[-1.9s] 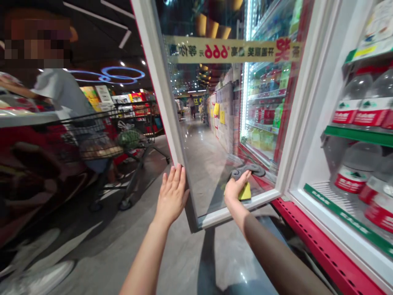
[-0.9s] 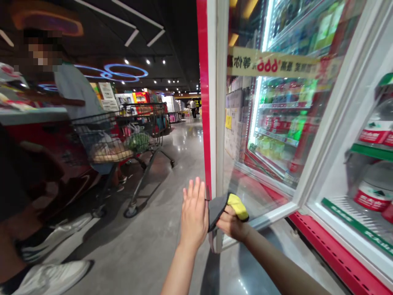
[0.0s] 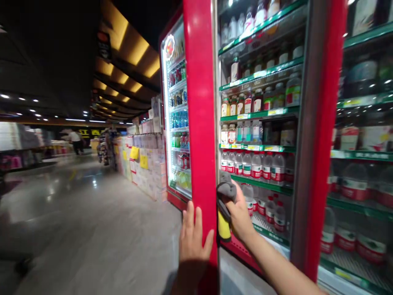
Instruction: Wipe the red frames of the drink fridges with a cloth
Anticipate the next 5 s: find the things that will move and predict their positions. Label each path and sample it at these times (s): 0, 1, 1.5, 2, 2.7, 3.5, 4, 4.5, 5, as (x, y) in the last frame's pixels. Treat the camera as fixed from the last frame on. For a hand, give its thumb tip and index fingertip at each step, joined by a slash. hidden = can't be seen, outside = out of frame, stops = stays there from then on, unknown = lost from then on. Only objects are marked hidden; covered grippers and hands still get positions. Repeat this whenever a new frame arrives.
gray and yellow cleaning cloth: (225, 205) (323, 129) (307, 151) (321, 165) (343, 187) (366, 255) (377, 272) (349, 252) outside
red-framed glass fridge door with yellow banner: (201, 135) (243, 127) (245, 128) stops
left hand: (205, 227)/(198, 210) (282, 182)/(282, 171) (275, 189)/(275, 173) (277, 201)/(282, 185) (295, 221)/(300, 202) (318, 238)/(319, 217) (315, 259)/(319, 238) (303, 259)/(307, 241) (308, 272)/(311, 251)
right hand: (220, 194)/(222, 178) (308, 138)/(295, 129) (286, 165)/(277, 156) unknown

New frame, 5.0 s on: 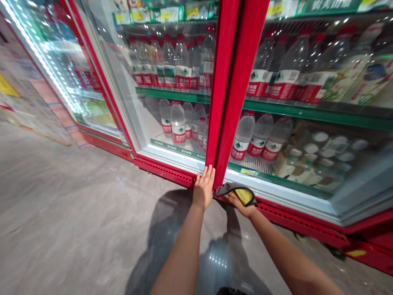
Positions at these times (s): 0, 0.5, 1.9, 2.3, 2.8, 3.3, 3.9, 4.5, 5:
gray and yellow cleaning cloth: (238, 193) hidden (297, 198) (307, 205) (351, 216) (356, 207) (362, 197) (344, 209) (328, 197)
left hand: (208, 185)/(215, 168) (217, 181)/(225, 165) (250, 189)/(266, 182) (256, 189)/(273, 182) (259, 188)/(279, 180) (255, 186)/(270, 178) (254, 185)/(269, 176) (249, 183)/(264, 175) (239, 184)/(254, 174)

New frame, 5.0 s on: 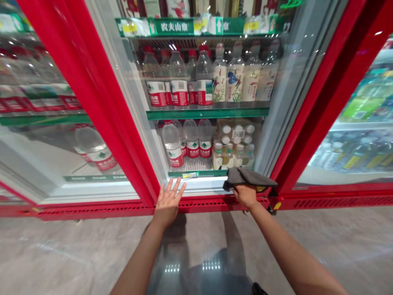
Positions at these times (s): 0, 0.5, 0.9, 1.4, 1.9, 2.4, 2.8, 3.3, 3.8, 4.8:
gray and yellow cleaning cloth: (248, 179) (234, 177) (213, 193) (199, 175) (189, 185) (178, 185) (165, 178) (168, 184) (181, 195) (216, 200)
left hand: (174, 200)/(185, 185) (165, 204)/(175, 187) (158, 208)/(166, 190) (145, 211)/(152, 190) (146, 213)/(147, 193) (142, 217)/(140, 195) (136, 217)/(134, 195) (134, 220)/(133, 199) (134, 223)/(135, 201) (165, 214)/(172, 195)
right hand: (230, 190)/(227, 186) (218, 188)/(212, 184) (208, 201)/(196, 200) (193, 184)/(180, 178) (182, 195)/(170, 195) (167, 197)/(157, 198) (157, 188)/(140, 190) (159, 194)/(143, 195) (172, 206)/(160, 206) (204, 208)/(194, 208)

